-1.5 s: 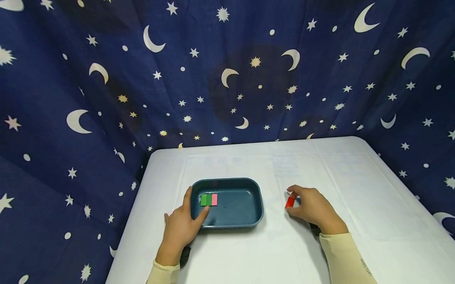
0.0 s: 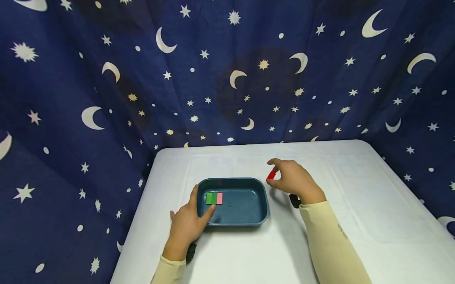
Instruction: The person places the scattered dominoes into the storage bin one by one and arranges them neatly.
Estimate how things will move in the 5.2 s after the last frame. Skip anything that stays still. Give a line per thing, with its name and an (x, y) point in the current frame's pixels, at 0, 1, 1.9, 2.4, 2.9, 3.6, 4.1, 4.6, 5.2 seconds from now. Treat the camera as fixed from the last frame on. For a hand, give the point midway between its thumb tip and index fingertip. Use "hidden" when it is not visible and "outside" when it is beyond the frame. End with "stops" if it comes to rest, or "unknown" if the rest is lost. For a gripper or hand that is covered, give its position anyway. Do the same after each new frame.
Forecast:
red domino: (271, 176) (225, 180) (226, 197) stops
right hand: (275, 173) (230, 180) (232, 198) (233, 200) (231, 200) (229, 198) (243, 186) (280, 189) (304, 199)

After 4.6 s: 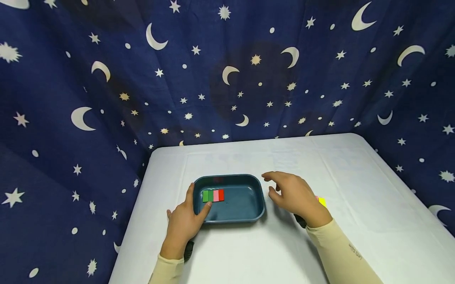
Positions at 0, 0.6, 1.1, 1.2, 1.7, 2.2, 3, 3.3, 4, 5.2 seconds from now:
light blue domino: (306, 209) (306, 209) (306, 209) (306, 209) (306, 209) (307, 208) (303, 206) (302, 205) (301, 204) (267, 175)
right hand: (274, 184) (299, 193) (303, 195) (304, 195) (312, 198) (313, 204) (311, 203) (310, 203) (308, 202) (272, 173)

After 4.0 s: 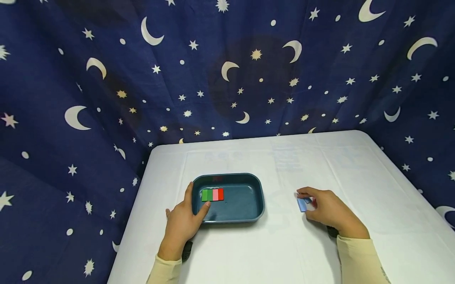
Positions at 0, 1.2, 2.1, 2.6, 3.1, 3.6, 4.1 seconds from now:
light blue domino: (302, 205) (267, 175) (217, 179) (221, 188) (225, 193) stops
right hand: (310, 203) (273, 173) (224, 178) (226, 188) (231, 190) stops

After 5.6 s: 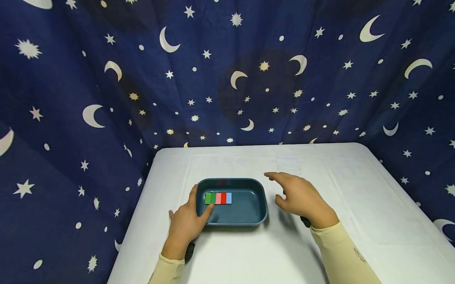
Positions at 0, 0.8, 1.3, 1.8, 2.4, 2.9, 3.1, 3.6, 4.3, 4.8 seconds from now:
light blue domino: (305, 203) (305, 203) (305, 203) (305, 203) (308, 203) (304, 202) (304, 203) (302, 201) (275, 180) (244, 172)
right hand: (280, 185) (297, 199) (300, 198) (315, 199) (316, 201) (312, 200) (311, 200) (309, 199) (281, 178) (249, 171)

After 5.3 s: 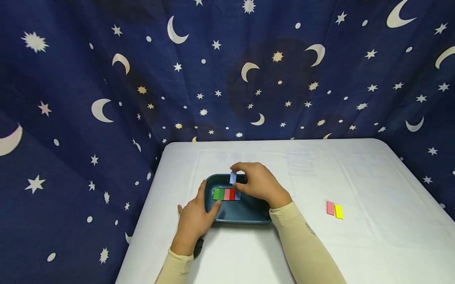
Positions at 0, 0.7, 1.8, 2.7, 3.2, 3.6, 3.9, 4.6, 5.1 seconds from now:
light blue domino: (233, 178) (242, 193) stops
right hand: (240, 178) (246, 190) (250, 194) (250, 190) (282, 186) (323, 193) (335, 194) (343, 199) (338, 204)

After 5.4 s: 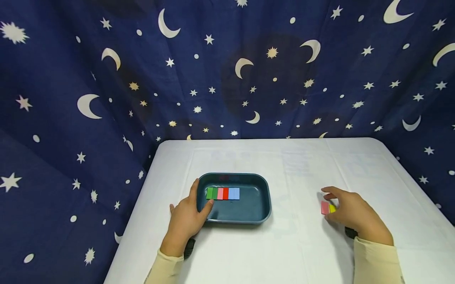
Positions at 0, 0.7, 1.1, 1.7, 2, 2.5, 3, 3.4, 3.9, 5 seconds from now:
pink domino: (325, 207) (325, 206) (325, 206) (324, 205) (323, 204) (295, 190) (262, 173) (241, 173) (228, 179) (240, 191)
right hand: (333, 205) (332, 205) (332, 204) (332, 204) (332, 202) (302, 188) (270, 173) (248, 174) (234, 178) (245, 189)

